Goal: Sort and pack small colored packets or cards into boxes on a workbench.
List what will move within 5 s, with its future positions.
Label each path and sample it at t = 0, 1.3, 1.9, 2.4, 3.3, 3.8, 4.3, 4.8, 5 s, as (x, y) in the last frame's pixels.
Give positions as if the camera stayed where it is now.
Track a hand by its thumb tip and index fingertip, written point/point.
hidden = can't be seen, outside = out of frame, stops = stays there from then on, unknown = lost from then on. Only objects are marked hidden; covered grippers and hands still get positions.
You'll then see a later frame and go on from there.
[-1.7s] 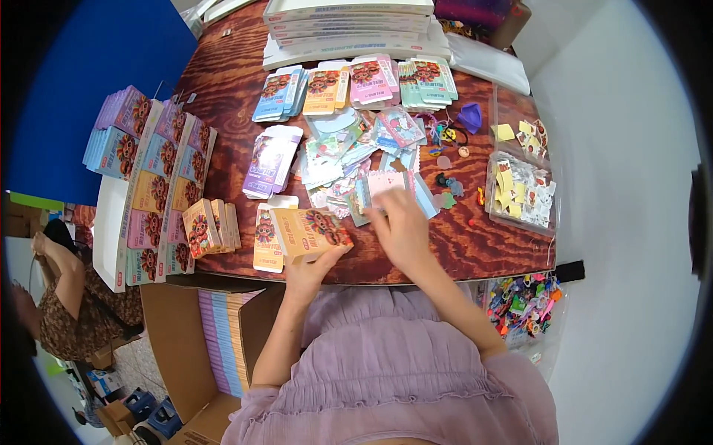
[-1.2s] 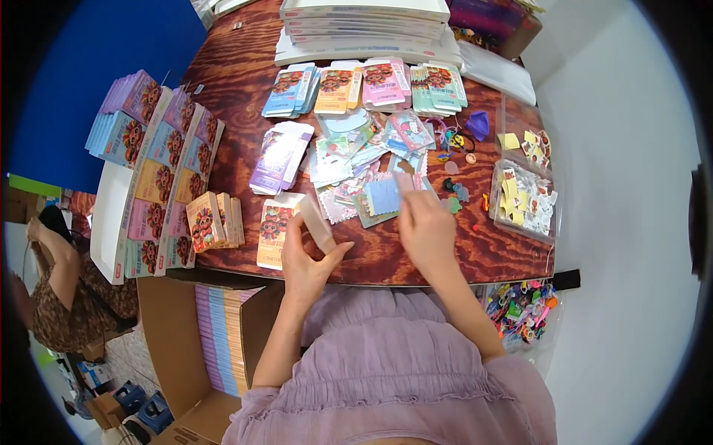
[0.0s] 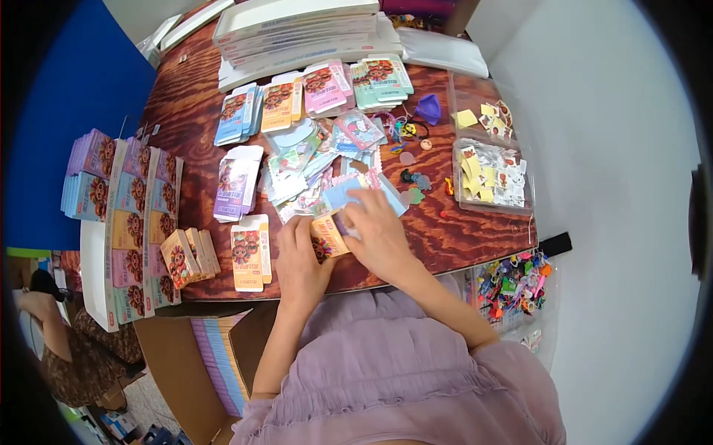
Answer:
orange printed carton: (329, 236) (350, 235) (346, 233) (342, 234) (355, 238) (388, 245) (383, 242) (377, 245) (386, 239)
purple plastic toy: (429, 109) (367, 215) (360, 225) (347, 231) hidden hidden hidden hidden hidden
small white picture sticker: hidden hidden hidden hidden hidden (498, 176) (517, 168) (512, 170) (499, 179)
left hand: (332, 254)/(306, 218) (355, 256)/(329, 220) (352, 251)/(329, 212) (355, 252)/(325, 215) (374, 252)/(348, 217) (395, 271)/(379, 228) (390, 269)/(374, 222) (381, 271)/(367, 219) (389, 261)/(370, 219)
right hand: (348, 231)/(352, 218) (376, 216)/(379, 207) (364, 232)/(367, 226) (437, 185)/(438, 178) (370, 229)/(375, 220) (497, 176)/(499, 166) (512, 165)/(511, 161) (504, 172)/(502, 160) (488, 181)/(488, 172)

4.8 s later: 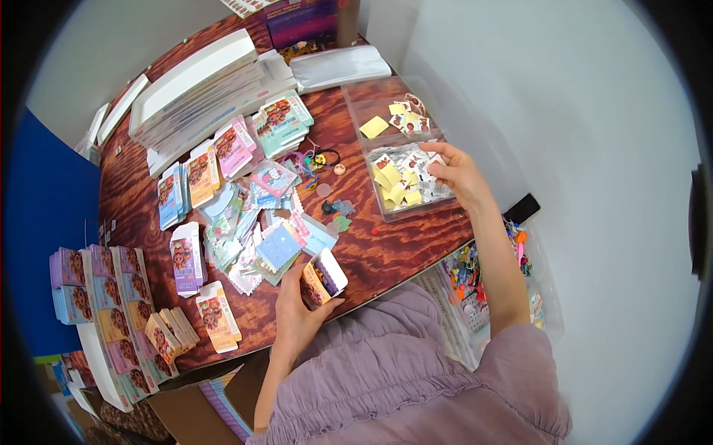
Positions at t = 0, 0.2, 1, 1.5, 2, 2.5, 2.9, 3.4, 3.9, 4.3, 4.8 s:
orange printed carton: (322, 279) (328, 272) (313, 275) (296, 277) (323, 277) (323, 279) (331, 289) (331, 295) (333, 301) (331, 311) (159, 337)
small white picture sticker: (435, 160) (418, 177) (320, 260) (300, 266) hidden hidden hidden hidden hidden hidden hidden
left hand: (335, 301)/(305, 258) (338, 290)/(305, 258) (324, 290)/(286, 265) (320, 283)/(274, 265) (315, 296)/(296, 272) (318, 301)/(297, 279) (324, 307)/(304, 275) (315, 301)/(302, 277) (318, 305)/(295, 275) (313, 306)/(310, 286) (143, 342)/(131, 332)
right hand: (426, 166)/(422, 154) (407, 183)/(406, 174) (325, 254)/(328, 250) (312, 284)/(311, 272) (326, 284)/(318, 273) (329, 291)/(324, 277) (334, 285)/(323, 272) (336, 276)/(328, 266) (327, 277)/(328, 275) (334, 292)/(327, 286) (319, 294)/(305, 282)

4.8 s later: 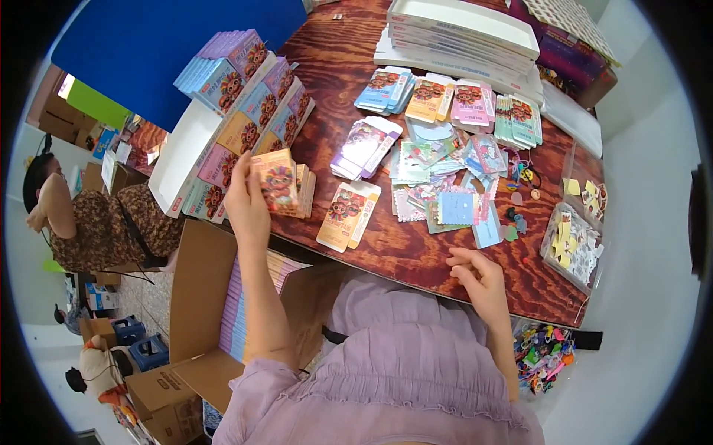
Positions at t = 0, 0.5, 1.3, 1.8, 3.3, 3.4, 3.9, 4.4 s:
orange printed carton: (348, 215) (352, 207) (410, 260) (423, 253) (441, 276) (441, 279) (434, 284) (397, 229)
left hand: (258, 172)/(252, 153) (366, 225)/(341, 191) (405, 270)/(423, 246) (420, 285)/(436, 254) (428, 272)/(433, 233) (426, 275)/(436, 235) (424, 276)/(441, 250) (418, 256)/(401, 214)
right hand: (456, 269)/(453, 251) (439, 266)/(434, 249) (432, 257)/(427, 244) (441, 255)/(444, 244) (460, 258)/(459, 250) (458, 257)/(459, 252) (457, 271)/(454, 265) (448, 225)/(459, 204)

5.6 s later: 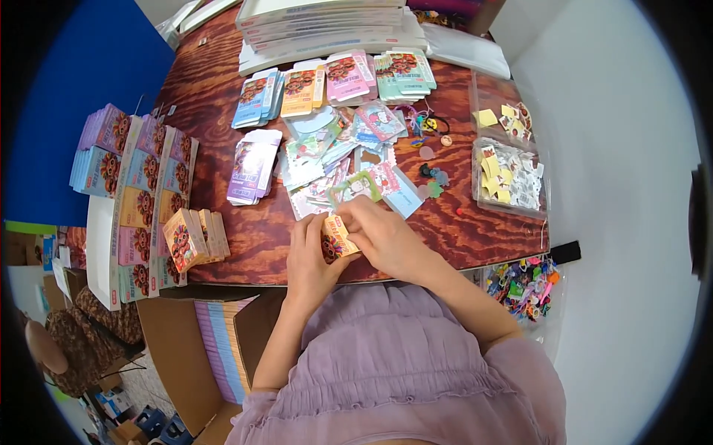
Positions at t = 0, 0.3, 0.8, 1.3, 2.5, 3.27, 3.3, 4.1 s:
orange printed carton: (338, 238) (334, 230) (341, 230) (351, 225) (352, 231) (383, 235) stops
black hair tie: (438, 126) (438, 126) (443, 126) (431, 154) hidden hidden hidden hidden
left hand: (352, 256)/(325, 215) (345, 249)/(316, 213) (353, 251)/(325, 212) (363, 247)/(334, 206) (364, 249)/(338, 211) (390, 259)/(375, 216) (389, 259)/(373, 216) (389, 265)/(374, 219)
right hand: (353, 231)/(346, 210) (435, 179)/(437, 166) (441, 138)/(440, 135) (434, 164)/(439, 155) (367, 230)/(368, 224) (508, 165)/(516, 162) (514, 162)/(520, 159) (517, 181)/(520, 179)

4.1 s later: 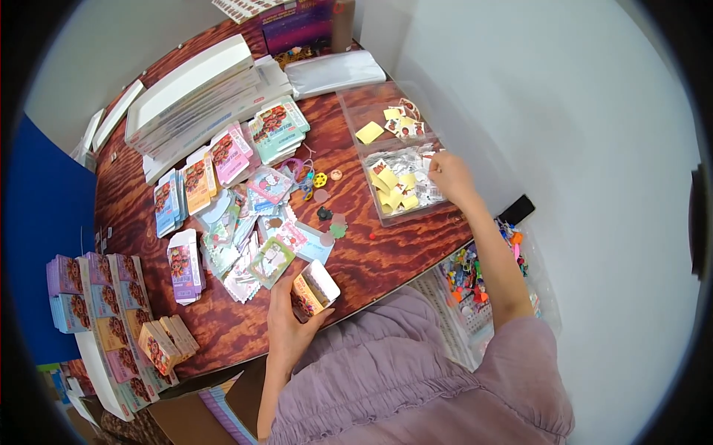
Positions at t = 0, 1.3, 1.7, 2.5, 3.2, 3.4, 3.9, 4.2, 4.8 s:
orange printed carton: (313, 290) (308, 282) (303, 282) (326, 296) (331, 298) (332, 302) (334, 304) (323, 308) (267, 323)
small white picture sticker: (430, 166) (333, 270) hidden hidden hidden hidden hidden hidden hidden
left hand: (328, 310)/(296, 276) (328, 297)/(289, 266) (326, 294)/(284, 267) (319, 307)/(303, 273) (322, 310)/(298, 270) (324, 311)/(298, 270) (323, 312)/(301, 269) (312, 310)/(302, 281) (271, 328)/(233, 300)
right hand: (430, 175)/(432, 171) (326, 258)/(307, 248) (307, 269)/(290, 257) (335, 271)/(327, 263) (330, 271)/(334, 271) (333, 275)/(334, 275) (343, 282)/(340, 277) (340, 295)/(328, 283) (271, 305)/(259, 291)

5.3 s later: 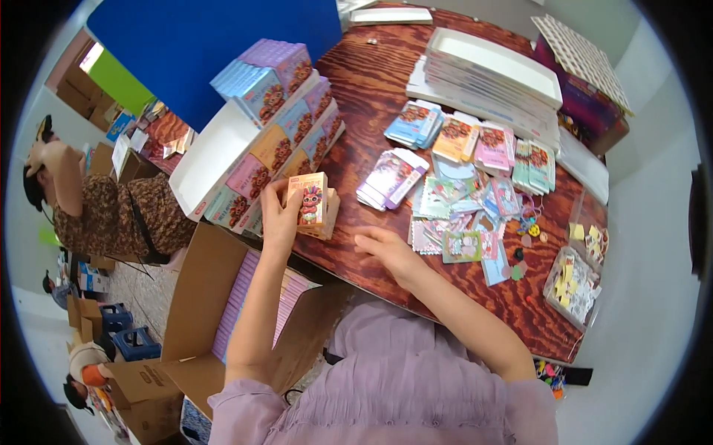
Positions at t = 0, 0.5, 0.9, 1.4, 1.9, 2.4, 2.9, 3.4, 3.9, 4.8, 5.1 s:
orange printed carton: (309, 200) (315, 195) (329, 216) (202, 142) (208, 144) (222, 134) (220, 139) (218, 139) (235, 125) stops
stack of orange cartons: (324, 216) (319, 219) (329, 214) (198, 120) (202, 129) (213, 115) (208, 120) (202, 121) (215, 113) stops
left hand: (295, 189)/(283, 181) (305, 183)/(321, 191) (340, 212)/(344, 202) (228, 152)/(173, 111) (223, 145)/(196, 112) (240, 136)/(201, 97) (204, 115)/(195, 110) (179, 114)/(195, 107) (240, 139)/(204, 107) (170, 110)/(184, 113) (187, 136)/(204, 144)
right hand: (355, 237)/(350, 232) (340, 176)/(331, 187) (347, 197)/(336, 199) (214, 77)/(206, 94) (223, 96)/(212, 113) (260, 152)/(249, 123) (255, 162)/(240, 137) (258, 183)/(244, 165) (264, 180)/(245, 158) (273, 179)/(249, 156) (272, 178)/(245, 151)

